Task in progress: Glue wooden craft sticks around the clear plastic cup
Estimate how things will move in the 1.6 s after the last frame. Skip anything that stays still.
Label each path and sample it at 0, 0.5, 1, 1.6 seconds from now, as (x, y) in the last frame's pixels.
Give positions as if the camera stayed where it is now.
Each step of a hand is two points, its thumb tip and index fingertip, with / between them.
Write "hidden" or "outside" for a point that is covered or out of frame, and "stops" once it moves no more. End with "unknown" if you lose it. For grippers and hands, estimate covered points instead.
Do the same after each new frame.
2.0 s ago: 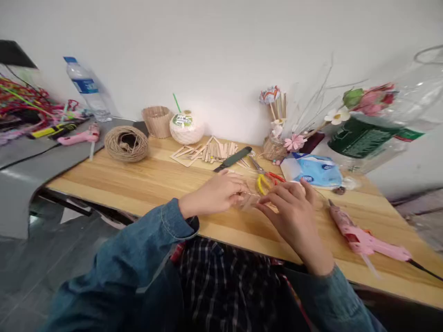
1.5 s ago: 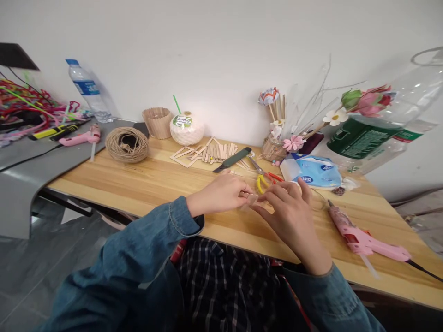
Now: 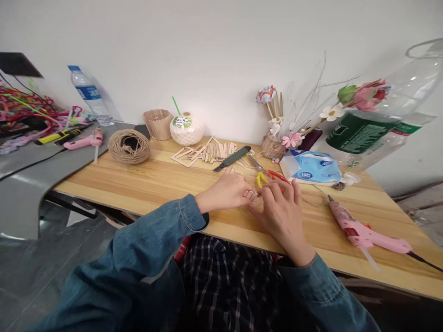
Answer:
left hand: (251, 198)/(243, 202) (250, 197)/(244, 202) (253, 196)/(249, 199) (253, 202)/(252, 197)

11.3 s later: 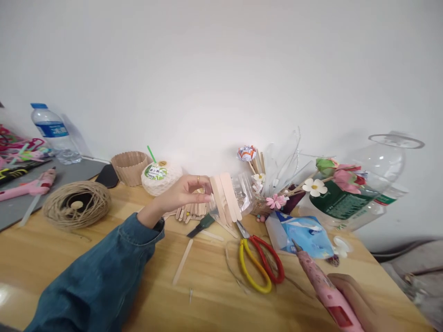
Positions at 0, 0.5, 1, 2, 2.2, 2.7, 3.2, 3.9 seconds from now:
clear plastic cup with craft sticks glued on: (230, 197) (225, 208) (214, 203) (209, 207) (210, 211) (216, 234) (220, 259) (211, 259)
wooden craft stick: (183, 261) (183, 261) (183, 261) (182, 272) (183, 276) (204, 274) (236, 272) (232, 270)
left hand: (214, 199)/(210, 198) (210, 208)/(207, 207) (201, 202)/(199, 201) (196, 205)/(197, 203) (197, 209)/(198, 207) (201, 231)/(202, 228) (202, 251)/(205, 250) (225, 248)/(212, 241)

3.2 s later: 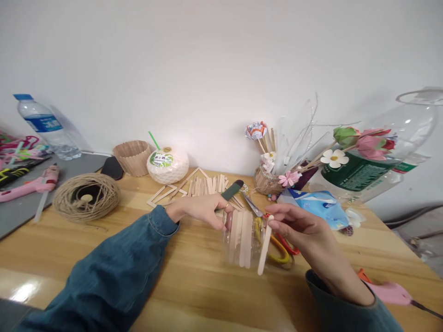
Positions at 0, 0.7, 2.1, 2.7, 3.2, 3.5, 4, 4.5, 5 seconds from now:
clear plastic cup with craft sticks glued on: (242, 237) (233, 238) (241, 279) (237, 279) (235, 275) (233, 276) (233, 280) stops
wooden craft stick: (264, 247) (257, 246) outside outside outside outside (227, 322) (231, 315) (231, 318)
left hand: (222, 231)/(225, 230) (246, 226)/(231, 221) (226, 306)/(241, 287) (228, 297)/(226, 301) (229, 298)/(223, 297) (229, 295)/(220, 297) (234, 298)/(228, 299) stops
right hand: (267, 221)/(262, 213) (259, 219)/(256, 216) (263, 326)/(257, 330) (247, 321)/(245, 328) (244, 321)/outside (242, 312)/(236, 330) (236, 307)/(234, 292) (238, 305)/(236, 301) (238, 304)/(237, 307)

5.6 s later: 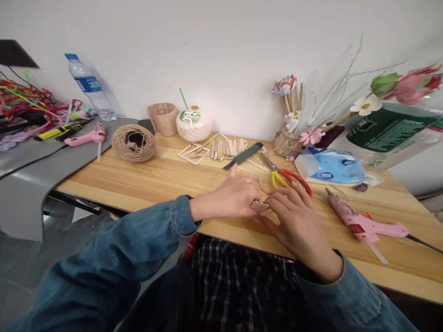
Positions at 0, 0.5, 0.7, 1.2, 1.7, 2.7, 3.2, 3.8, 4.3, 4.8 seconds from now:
clear plastic cup with craft sticks glued on: (262, 197) (263, 199) (261, 198) (259, 196) (256, 197) (258, 198) (281, 207) (275, 199) (279, 204) (279, 209)
left hand: (264, 212)/(250, 212) (263, 212)/(249, 211) (261, 213)/(249, 210) (259, 221)/(272, 198) (242, 144)/(228, 166) (262, 214)/(253, 209) (252, 225)/(257, 149) (259, 229)/(263, 159) (263, 236)/(267, 161) (263, 243)/(269, 166)
right hand: (260, 210)/(263, 208) (261, 208)/(265, 212) (261, 210)/(264, 212) (263, 209)/(268, 213) (267, 212)/(272, 201) (264, 205)/(262, 209) unknown

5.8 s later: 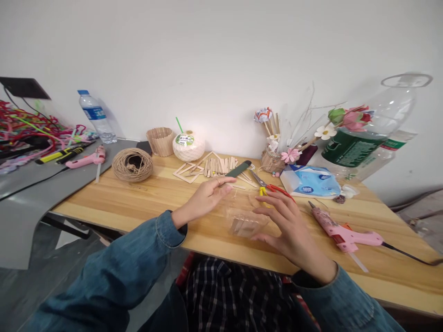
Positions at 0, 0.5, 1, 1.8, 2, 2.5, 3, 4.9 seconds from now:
clear plastic cup with craft sticks glued on: (246, 214) (246, 215) (246, 215) (244, 212) (244, 212) (247, 213) (247, 213) (276, 215)
pink hot glue gun with red label: (343, 237) (343, 237) (343, 237) (343, 237) (343, 237) (343, 237) (343, 237) (381, 248)
left hand: (235, 191)/(238, 183) (241, 229)/(237, 227) (241, 230)/(238, 227) (214, 183)/(219, 176) (198, 171)/(200, 171) (212, 175)/(214, 176) (228, 153)/(230, 154) (264, 210)/(255, 210)
right hand: (253, 231)/(255, 214) (248, 227)/(253, 227) (248, 226)/(253, 231) (248, 224)/(246, 216) (245, 231)/(246, 212) (272, 220)/(267, 211) (286, 217)/(283, 217) (341, 241)/(313, 213)

